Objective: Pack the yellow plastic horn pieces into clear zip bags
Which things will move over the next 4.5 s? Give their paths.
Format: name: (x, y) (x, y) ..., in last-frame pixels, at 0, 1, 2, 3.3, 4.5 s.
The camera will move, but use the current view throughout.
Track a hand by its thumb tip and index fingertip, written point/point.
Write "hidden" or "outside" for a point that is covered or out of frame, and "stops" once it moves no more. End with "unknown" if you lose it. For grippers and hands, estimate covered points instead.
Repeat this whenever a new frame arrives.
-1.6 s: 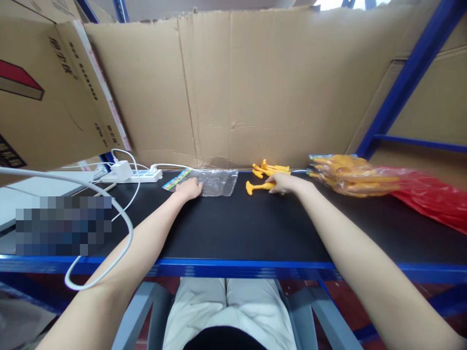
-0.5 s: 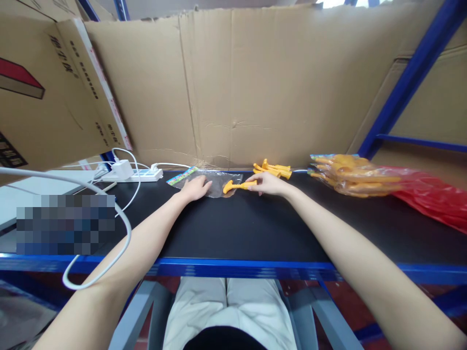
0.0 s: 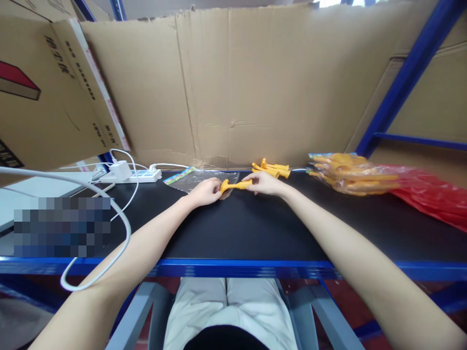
clear plastic bag with colorful header: (200, 182) (220, 187) (234, 184) (221, 181) (229, 189)
yellow plastic horn piece: (236, 186) (227, 190) (220, 188) (210, 189) (213, 195)
yellow plastic horn piece: hidden hidden hidden (266, 172) (237, 183)
left hand: (219, 192)/(217, 195) (198, 181)/(197, 179) (205, 186)/(209, 179) (203, 183)/(206, 180) (209, 187)/(215, 179)
right hand: (246, 189)/(242, 184) (238, 194)/(235, 194) (235, 196)/(230, 188) (271, 177)/(274, 173) (245, 185)/(246, 180)

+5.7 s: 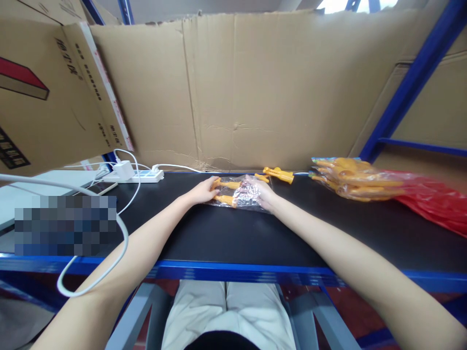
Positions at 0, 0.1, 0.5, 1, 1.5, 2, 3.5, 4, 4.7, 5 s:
clear plastic bag with colorful header: (232, 193) (231, 192) (230, 199) (228, 201) (227, 200) (227, 198) (213, 190) stops
yellow plastic horn piece: (221, 199) (220, 199) (216, 202) (216, 200) (214, 203) (213, 202) (200, 195) stops
yellow plastic horn piece: (229, 185) (228, 184) (226, 187) (227, 188) (227, 188) (225, 186) (210, 181) stops
yellow plastic horn piece: hidden hidden hidden hidden hidden hidden (265, 180) (255, 175) (237, 185) (239, 192)
left hand: (218, 191)/(218, 177) (217, 191)/(218, 180) (210, 188)/(217, 186) (217, 187)/(223, 183) (218, 188)/(223, 184) (216, 188)/(221, 184) (201, 183)/(204, 180) stops
right hand: (245, 176)/(243, 181) (250, 171)/(246, 178) (232, 199)/(234, 200) (230, 205)/(223, 203) (230, 206)/(224, 204) (230, 198)/(224, 188) (262, 181)/(266, 184) (254, 176)/(254, 175) (252, 182)/(246, 181) (248, 188)/(247, 183)

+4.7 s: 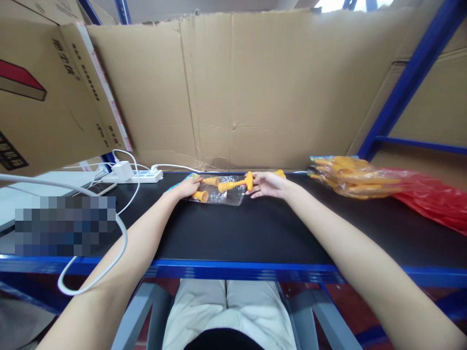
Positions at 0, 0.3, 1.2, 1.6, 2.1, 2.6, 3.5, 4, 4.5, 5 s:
clear plastic bag with colorful header: (212, 190) (212, 188) (219, 192) stops
yellow plastic horn piece: (198, 195) (199, 196) (206, 200) (208, 200) (206, 200) (208, 202) (211, 199) stops
yellow plastic horn piece: (209, 181) (209, 180) (215, 185) (216, 184) (214, 187) stops
yellow plastic horn piece: (236, 184) (239, 191) (237, 187) (237, 187) (235, 188) (234, 190) (222, 185) stops
left hand: (199, 183)/(203, 180) (199, 182)/(203, 180) (207, 186)/(213, 184) (209, 185)/(214, 184) (209, 185)/(213, 184) (212, 184)/(217, 184) (207, 174)/(203, 171) (209, 177)/(207, 177) (209, 181)/(210, 178) (209, 180)/(210, 174)
right hand: (251, 181)/(245, 180) (247, 187)/(246, 182) (248, 193)/(248, 191) (247, 195)/(247, 192) (246, 195)/(246, 194) (244, 196)/(245, 195) (240, 190)/(237, 193) (240, 191)/(233, 186) (231, 199)/(228, 202) (232, 203)/(221, 200)

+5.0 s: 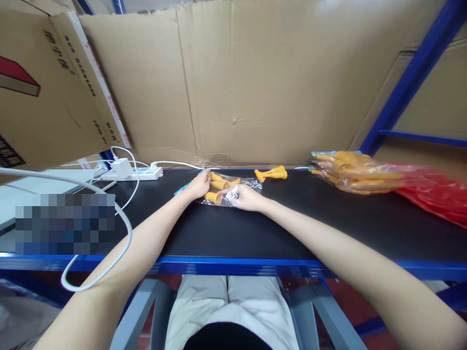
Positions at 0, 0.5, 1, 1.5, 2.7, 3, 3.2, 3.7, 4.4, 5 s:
clear plastic bag with colorful header: (222, 192) (222, 191) (224, 192) (226, 190) (209, 182) stops
yellow plastic horn piece: (212, 196) (212, 198) (214, 198) (217, 196) (202, 189) stops
yellow plastic horn piece: (223, 181) (224, 181) (225, 182) (227, 179) (210, 177) stops
yellow plastic horn piece: (272, 175) (272, 175) (272, 175) (272, 175) (268, 175) (265, 179) (262, 182) (256, 168) (256, 176) (245, 174)
left hand: (210, 177)/(211, 171) (213, 179)/(213, 172) (217, 180)/(216, 173) (220, 181)/(223, 177) (200, 178)/(202, 178) stops
right hand: (233, 199)/(222, 197) (227, 199)/(217, 194) (226, 197)/(222, 189) (233, 193)/(224, 184) (269, 176)/(269, 167) (267, 182)/(265, 182) (265, 185)/(264, 187) (257, 173)/(257, 172) (253, 163)/(256, 170) (255, 167)/(252, 171)

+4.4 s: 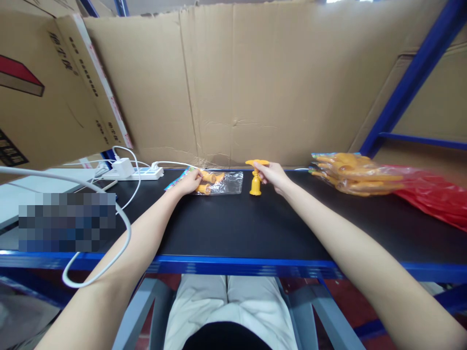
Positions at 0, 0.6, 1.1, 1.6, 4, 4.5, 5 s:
clear plastic bag with colorful header: (209, 182) (209, 181) (216, 185) (225, 185) hidden hidden (220, 181)
yellow plastic horn piece: (202, 189) (202, 189) (208, 192) (210, 191) hidden hidden (213, 187)
yellow plastic horn piece: (256, 177) (245, 175) (233, 180) (227, 180) hidden hidden hidden
yellow plastic horn piece: (271, 172) (271, 172) (271, 172) (271, 172) (263, 178) (260, 176) (243, 182)
left hand: (201, 178)/(201, 179) (200, 178)/(202, 178) (207, 175)/(207, 175) (211, 171)/(212, 175) unknown
right hand: (253, 164)/(256, 171) (255, 167)/(252, 172) (246, 177)/(239, 182) (241, 186)/(243, 188) (269, 180)/(272, 177) (265, 180)/(267, 181) (249, 186)/(251, 186)

